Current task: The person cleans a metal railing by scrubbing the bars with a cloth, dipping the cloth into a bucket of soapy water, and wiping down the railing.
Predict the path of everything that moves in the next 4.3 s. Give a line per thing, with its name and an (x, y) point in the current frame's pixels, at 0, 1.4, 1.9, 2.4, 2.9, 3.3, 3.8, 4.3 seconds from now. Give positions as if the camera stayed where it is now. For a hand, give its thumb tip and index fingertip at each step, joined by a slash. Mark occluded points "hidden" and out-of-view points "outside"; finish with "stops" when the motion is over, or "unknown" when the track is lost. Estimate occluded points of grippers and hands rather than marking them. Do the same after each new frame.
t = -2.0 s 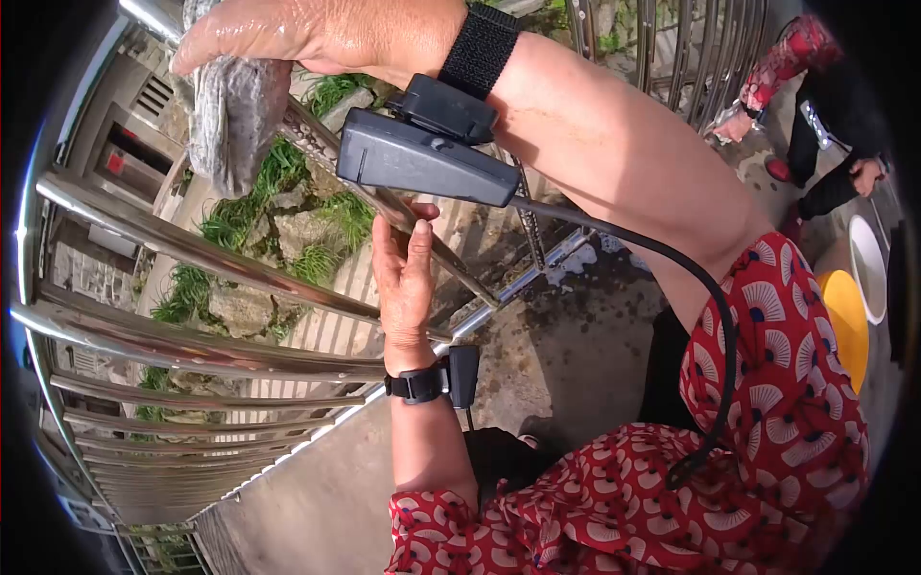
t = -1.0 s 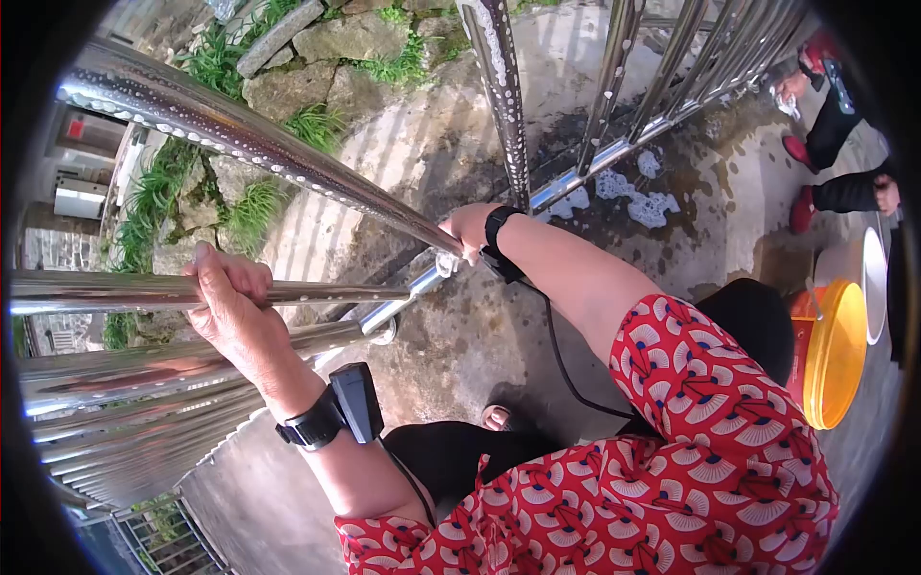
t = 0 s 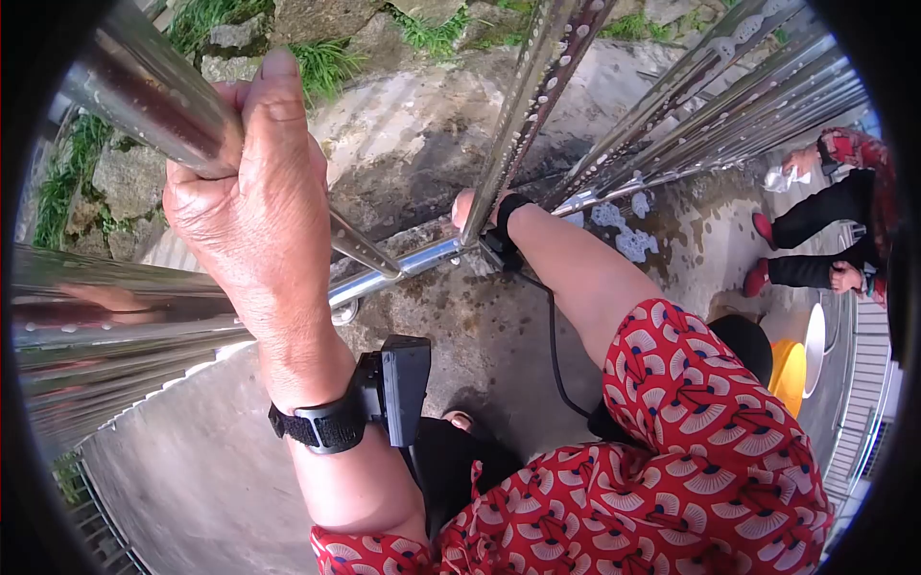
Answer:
grey soapy cloth with steel wool scrubber: hidden (499, 218) (572, 238) (488, 254) (354, 311) (347, 318) (428, 273) (451, 279)
left hand: (286, 57)/(274, 96) (284, 60)/(275, 102) (283, 50)/(284, 122) (278, 60)/(285, 128) (290, 59)/(285, 128) (297, 57)/(291, 133) (292, 64)/(281, 108) (297, 65)/(279, 117)
right hand: (456, 220)/(452, 217) (508, 234)/(505, 219) (586, 223)/(583, 221) (509, 225)/(490, 217) (361, 278)/(344, 273) (351, 282)/(339, 275) (441, 253)/(429, 252) (465, 265)/(466, 250)

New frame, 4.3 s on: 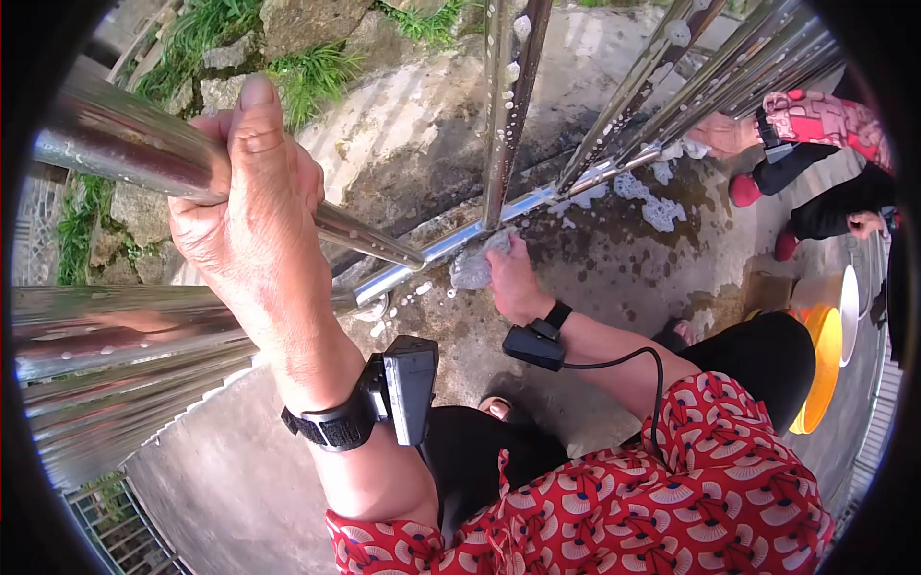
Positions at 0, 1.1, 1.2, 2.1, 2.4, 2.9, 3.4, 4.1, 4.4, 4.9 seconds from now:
grey soapy cloth with steel wool scrubber: (476, 264) (448, 211) (445, 206) (533, 231) (526, 217) (505, 176) hidden (510, 123) (471, 213) (498, 244)
left hand: (263, 79)/(259, 129) (267, 82)/(262, 120) (263, 79)/(261, 121) (258, 77)/(258, 128) (252, 78)/(261, 132) (269, 93)/(278, 142) (272, 101)/(268, 155) (263, 94)/(267, 126) (259, 96)/(258, 133) (258, 81)/(268, 136)
right hand: (489, 249)/(489, 234) (447, 235)/(448, 228) (439, 244)/(440, 237) (552, 246)/(539, 235) (513, 209)/(501, 195) (509, 135)/(484, 116) unknown

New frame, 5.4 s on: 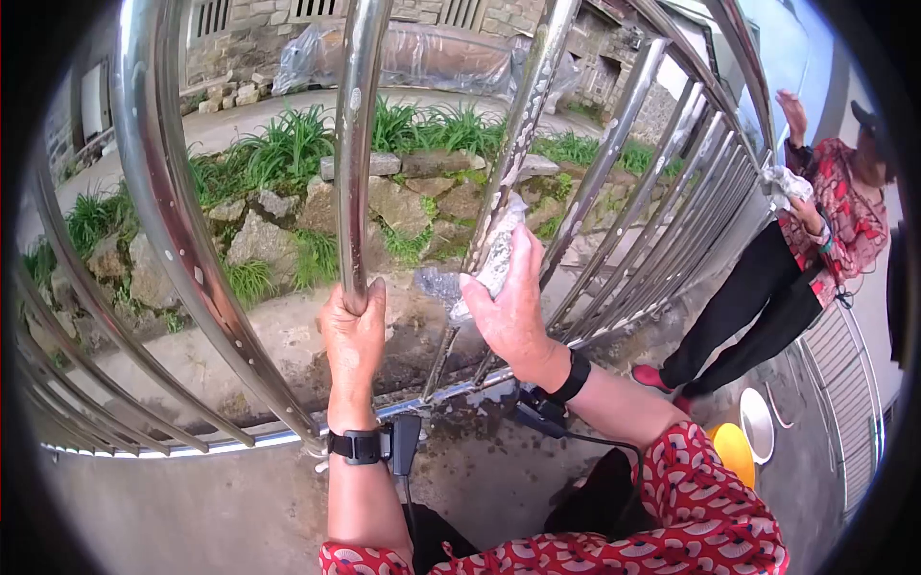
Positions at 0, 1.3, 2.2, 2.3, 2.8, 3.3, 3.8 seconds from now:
grey soapy cloth with steel wool scrubber: (479, 269) (493, 146) (506, 265) (507, 274) (460, 352) (435, 393) (425, 395)
right hand: (469, 284)/(516, 229) (472, 210)/(479, 198) (466, 207)/(470, 199) (450, 293)/(455, 282) (410, 405)/(413, 395) (444, 414)/(437, 402) (412, 416)/(408, 404)

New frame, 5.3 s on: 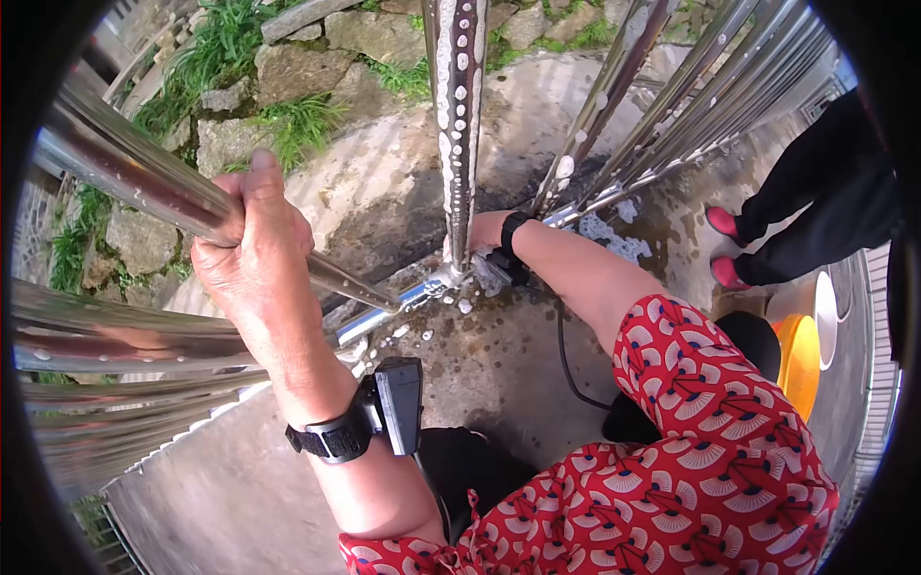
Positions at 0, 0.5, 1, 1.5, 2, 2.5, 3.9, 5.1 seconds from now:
grey soapy cloth with steel wool scrubber: (489, 270) (499, 226) (472, 278) hidden hidden hidden hidden hidden
left hand: (267, 151)/(264, 191) (268, 152)/(269, 192) (274, 160)/(274, 218) (272, 167)/(269, 214) (269, 168)/(268, 209) (270, 171)/(273, 193) (290, 165)/(291, 187) (156, 260)/(147, 243)
right hand: (454, 254)/(448, 250) (498, 252)/(498, 249) (484, 246)/(463, 218) unknown

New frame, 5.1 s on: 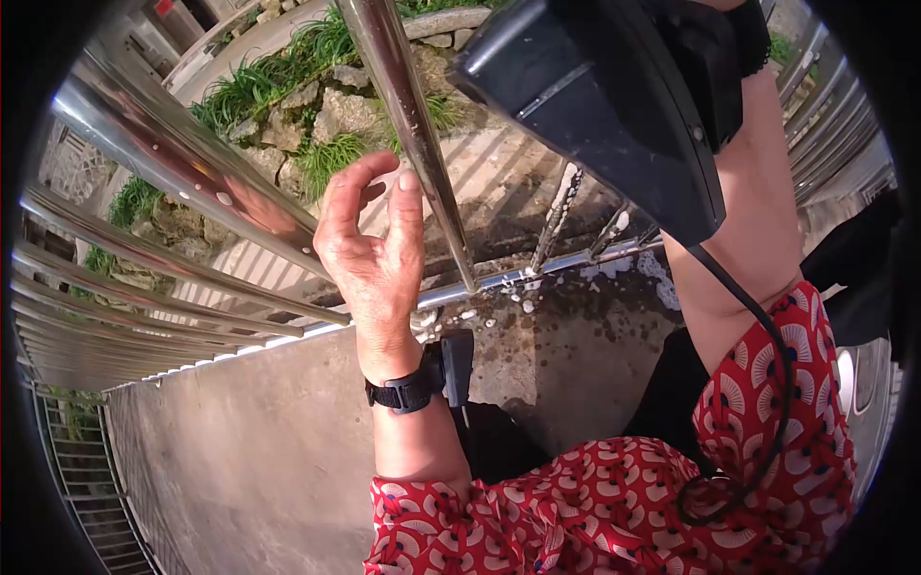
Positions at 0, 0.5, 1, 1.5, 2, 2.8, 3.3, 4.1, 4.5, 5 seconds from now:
grey soapy cloth with steel wool scrubber: hidden (424, 236) (463, 293) hidden (366, 128) hidden (408, 188) (490, 269) (487, 277) (493, 177)
left hand: (393, 178)/(373, 165) (238, 245)/(269, 215) (244, 252)/(291, 217) (258, 238)/(299, 216) (255, 240)/(302, 220) (254, 246)/(300, 248) (254, 246)/(291, 219) (250, 243)/(279, 213) (251, 237)/(281, 211) (260, 231)/(292, 211)

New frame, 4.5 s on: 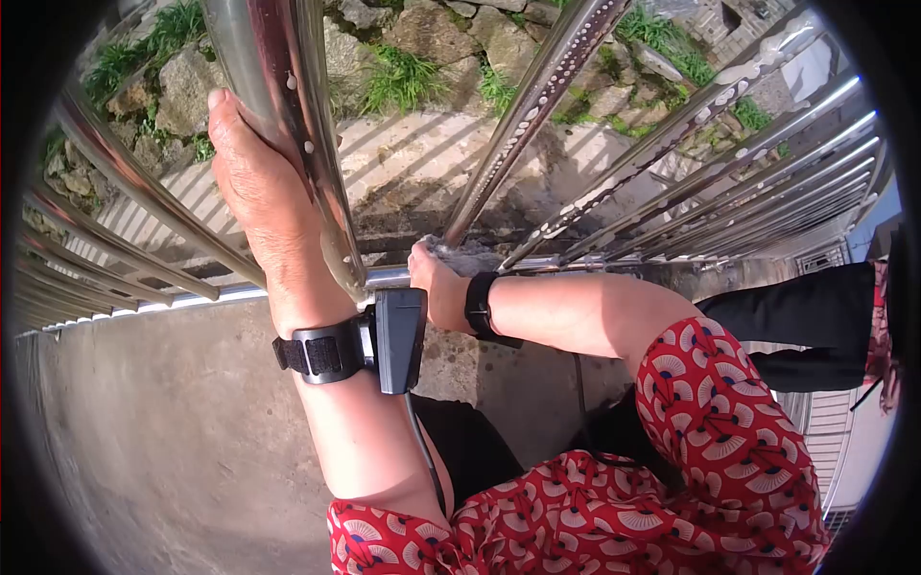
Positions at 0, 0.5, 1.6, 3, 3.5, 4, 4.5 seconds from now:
grey soapy cloth with steel wool scrubber: (460, 259) (565, 129) (444, 262) (457, 252) (464, 232) (447, 247) (392, 244)
left hand: (217, 97)/(268, 84) (239, 84)/(293, 78) (236, 76)/(285, 75) (246, 76)/(293, 71) (235, 74)/(281, 74) (231, 71)/(281, 73) (234, 73)/(288, 72)
right hand: (446, 297)/(437, 279) (504, 192)/(486, 151) (421, 283)/(415, 265) (465, 225)/(442, 198) (450, 241)/(489, 198) (456, 269)/(454, 260) (389, 283)/(387, 264)

